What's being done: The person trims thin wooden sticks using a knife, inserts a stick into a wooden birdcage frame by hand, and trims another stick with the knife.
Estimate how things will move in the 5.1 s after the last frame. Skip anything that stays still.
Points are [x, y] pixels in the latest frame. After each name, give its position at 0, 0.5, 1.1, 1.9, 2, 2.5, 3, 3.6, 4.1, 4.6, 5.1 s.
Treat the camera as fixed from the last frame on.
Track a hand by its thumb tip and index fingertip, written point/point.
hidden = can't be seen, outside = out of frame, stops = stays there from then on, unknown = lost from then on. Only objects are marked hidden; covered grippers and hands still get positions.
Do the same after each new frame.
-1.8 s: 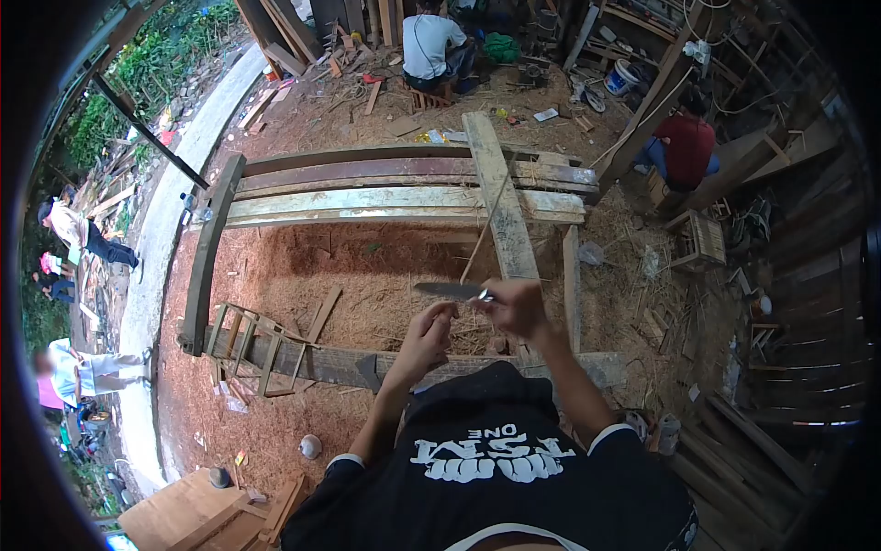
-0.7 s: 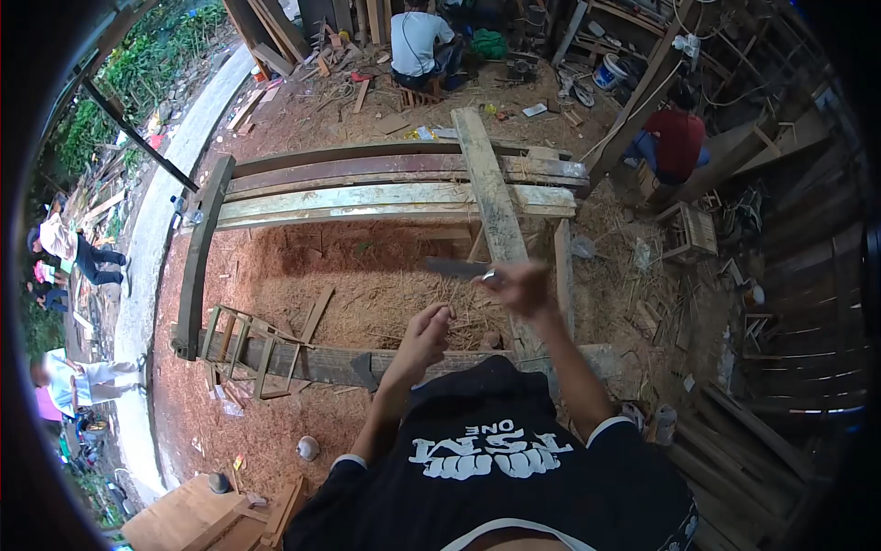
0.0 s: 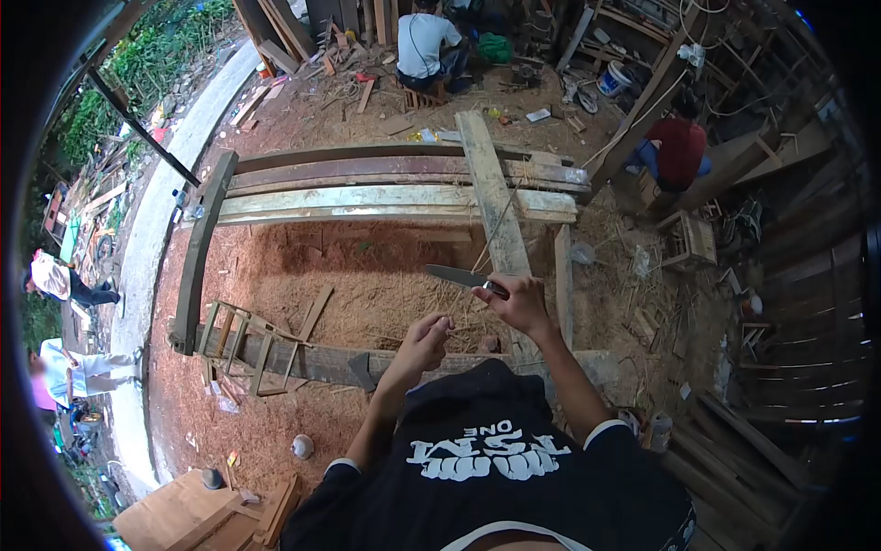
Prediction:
knife with dark handle: [471, 280] [477, 286] [481, 294] [470, 294] [470, 293] [461, 300] [462, 295] [495, 265] [481, 248] [496, 234] [441, 293]
long thin wooden stick: [483, 252] [504, 253] [514, 255] [496, 248] [497, 248] [491, 255] [489, 252] [463, 241] [459, 237] [474, 226] [465, 215]
left hand: [446, 320]/[453, 329] [447, 323]/[452, 328] [462, 311]/[467, 310] [465, 308]/[470, 318] [463, 306]/[466, 324] [453, 306]/[456, 314] [457, 311]/[457, 320] [448, 296]/[455, 302] [445, 298]/[456, 303] [450, 308]/[461, 297] [438, 306]/[444, 283]
right hand: [473, 293]/[491, 287] [484, 289]/[483, 281] [486, 302]/[485, 300] [472, 300]/[475, 300] [474, 297]/[474, 295] [455, 313]/[467, 317] [462, 296]/[466, 298] [471, 278]/[468, 288] [452, 276]/[455, 285] [482, 253]/[486, 265] [456, 306]/[462, 294]

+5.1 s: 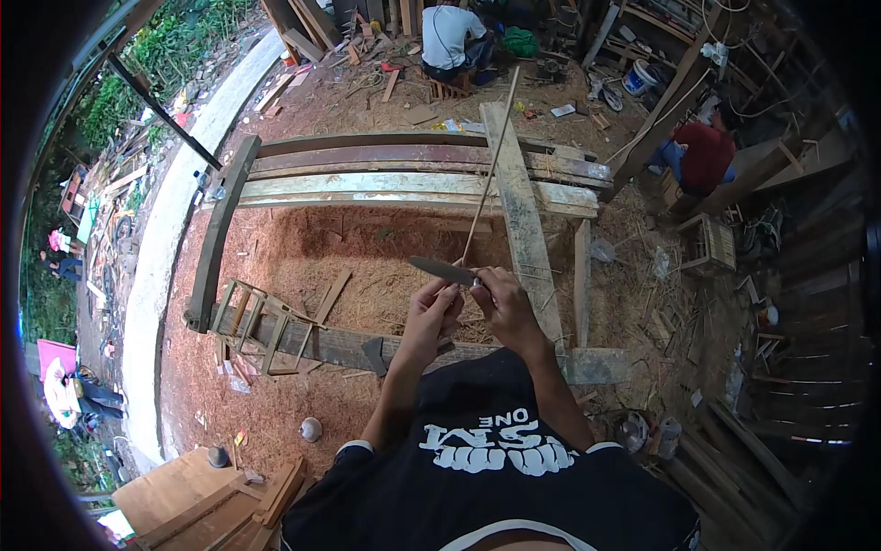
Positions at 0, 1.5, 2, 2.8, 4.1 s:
knife with dark handle: [456, 274] [496, 248] [493, 256] [514, 241] [460, 288]
long thin wooden stick: [483, 197] [508, 206] [493, 223] [499, 248] [507, 203]
left hand: [452, 287]/[459, 265] [457, 304]/[465, 279] [453, 310]/[462, 290] [460, 314]/[471, 293] [455, 299]/[460, 310]
right hand: [469, 287]/[476, 277] [506, 259]/[512, 250] [507, 265]/[513, 258] [514, 258]/[530, 255] [471, 299]/[491, 292]

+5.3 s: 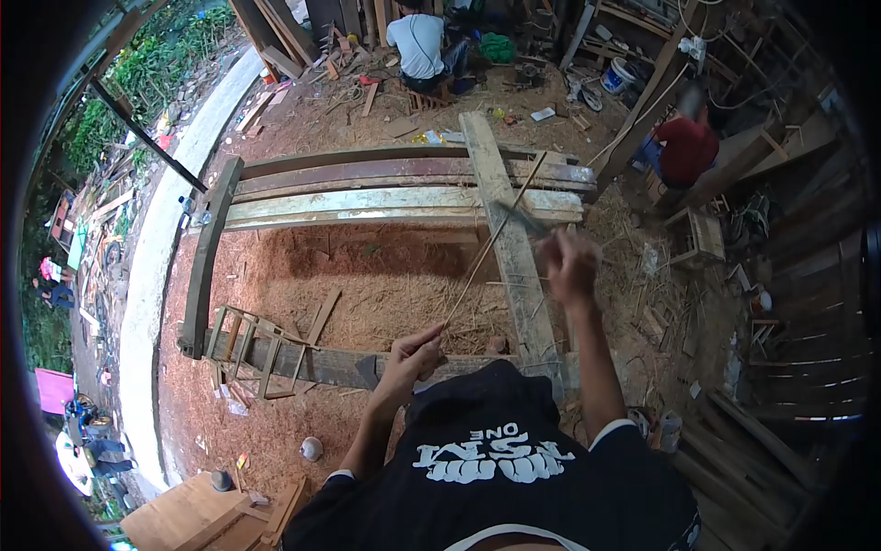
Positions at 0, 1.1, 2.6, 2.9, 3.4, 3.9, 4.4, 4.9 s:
knife with dark handle: [529, 225] [492, 227] [447, 295] [497, 265] [512, 254] [507, 269] [458, 302] [484, 270]
long thin wooden stick: [493, 240] [509, 228] [492, 223] [478, 255] [488, 252] [471, 226] [486, 241] [495, 247]
left hand: [436, 340]/[445, 324] [466, 296]/[474, 281] [449, 303]/[461, 286] [449, 308]/[460, 296] [449, 320]/[459, 310] [445, 304]/[452, 290] [446, 324]/[457, 309] [456, 316]/[466, 304]
right hand: [530, 245]/[541, 252] [505, 254]/[498, 241] [457, 309]/[473, 294] [497, 274]/[518, 271] [527, 259]/[542, 261] [514, 283]/[523, 285] [469, 316]/[486, 302] [494, 285]/[510, 280]

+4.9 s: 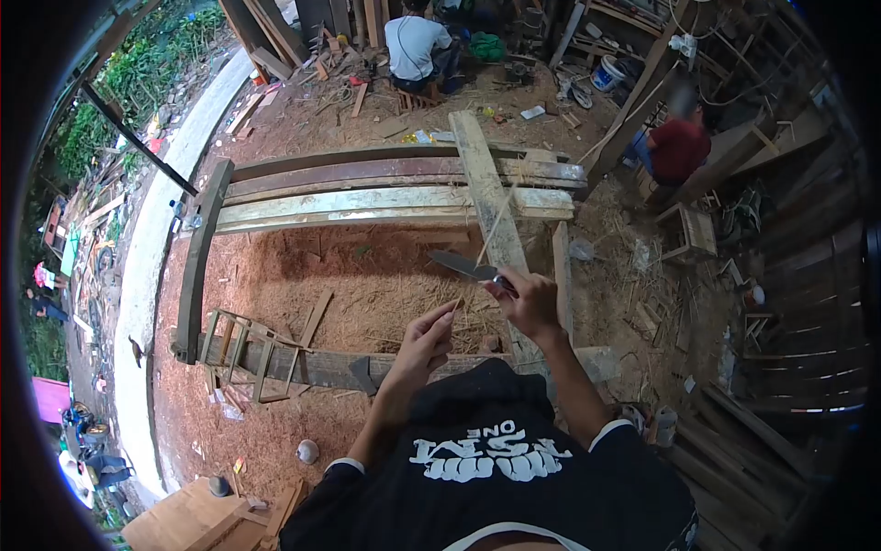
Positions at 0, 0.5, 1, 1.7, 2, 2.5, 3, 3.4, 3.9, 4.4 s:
knife with dark handle: [475, 270] [481, 284] [483, 283] [483, 285] [483, 277] [497, 267] [453, 291] [511, 262] [485, 275] [515, 242]
long thin wooden stick: [486, 247] [517, 235] [524, 242] [515, 245] [493, 243] [462, 232] [474, 253] [490, 272] [472, 278] [484, 269]
left hand: [449, 316]/[458, 304] [447, 327]/[462, 316] [451, 318]/[461, 310] [475, 298]/[478, 306] [471, 301]/[472, 312] [444, 289]/[454, 300] [452, 305]/[457, 315] [452, 323]/[459, 334] [449, 312]/[457, 312] [450, 314]/[460, 320]
right hand: [486, 285]/[501, 279] [480, 308]/[495, 307] [488, 290]/[487, 275] [489, 283]/[490, 284] [483, 268]/[488, 276] [491, 291]/[501, 299] [465, 304]/[485, 303] [516, 281]/[532, 285] [491, 293]/[510, 299] [523, 257]/[534, 268]

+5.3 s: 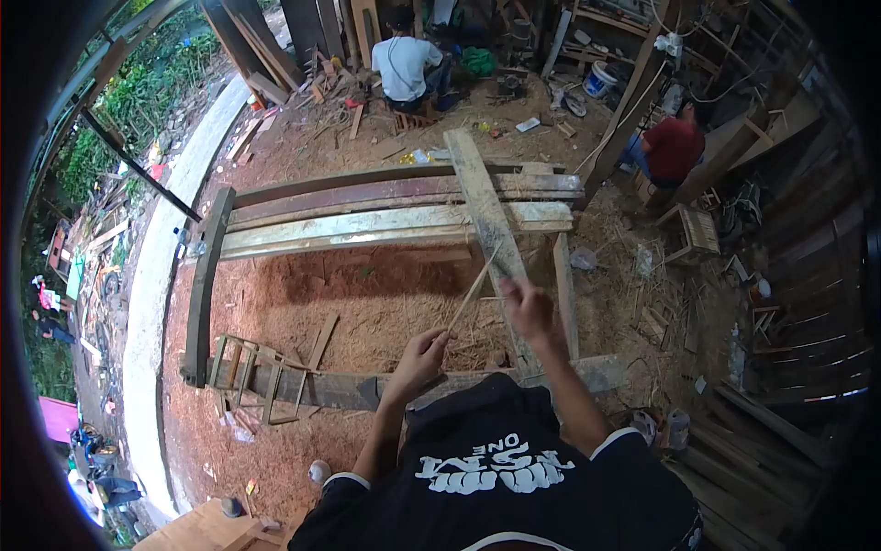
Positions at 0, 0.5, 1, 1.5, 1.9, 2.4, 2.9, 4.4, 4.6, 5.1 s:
knife with dark handle: [501, 275] [497, 281] [571, 252] [506, 306] [533, 324] [466, 356] [509, 311] [474, 255] [529, 225] [520, 243]
long thin wooden stick: [472, 289] [470, 307] [454, 303] [486, 288] [535, 293] [517, 296] [472, 286] [506, 213] [496, 231] [511, 259]
left hand: [446, 336]/[456, 343] [445, 339]/[450, 334] [425, 345]/[432, 346] [471, 331]/[476, 334] [500, 354]/[506, 351] [460, 366]/[471, 371] [415, 350]/[430, 345] [460, 270]/[470, 266] [448, 286]/[458, 280] [460, 305]/[468, 302]
right hand: [493, 291]/[512, 301] [499, 296]/[510, 295] [573, 265]/[579, 276] [506, 327]/[505, 336] [520, 326]/[514, 336] [472, 372]/[495, 372] [514, 325]/[530, 331] [485, 261]/[500, 263] [530, 227]/[538, 238] [527, 259]/[542, 263]

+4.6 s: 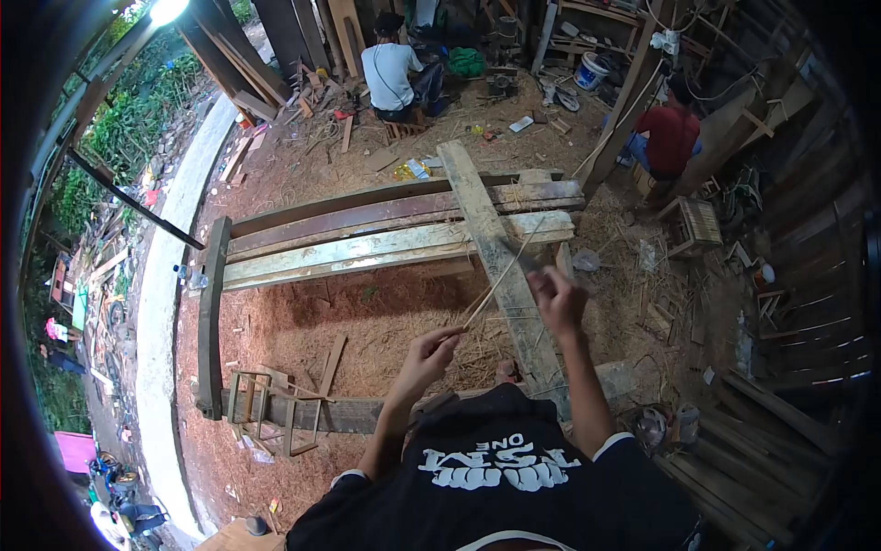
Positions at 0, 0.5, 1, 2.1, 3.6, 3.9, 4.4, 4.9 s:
knife with dark handle: [531, 270] [523, 291] [563, 304] [573, 278] [490, 351] [581, 285] [511, 318] [464, 348]
long thin wooden stick: [498, 281] [515, 310] [490, 314] [502, 274] [513, 304] [492, 326] [467, 285] [498, 287]
left hand: [454, 341]/[462, 332] [466, 360]/[474, 353] [443, 369]/[451, 363] [468, 337]/[474, 340] [473, 363]/[478, 372] [450, 380]/[455, 390] [446, 346]/[456, 347] [455, 355]/[461, 362]
right hand: [532, 274]/[541, 281] [530, 308]/[545, 308] [565, 321]/[572, 324] [578, 292]/[582, 301] [495, 363]/[506, 356] [581, 299]/[587, 310] [511, 335]/[516, 337] [474, 358]/[489, 340]

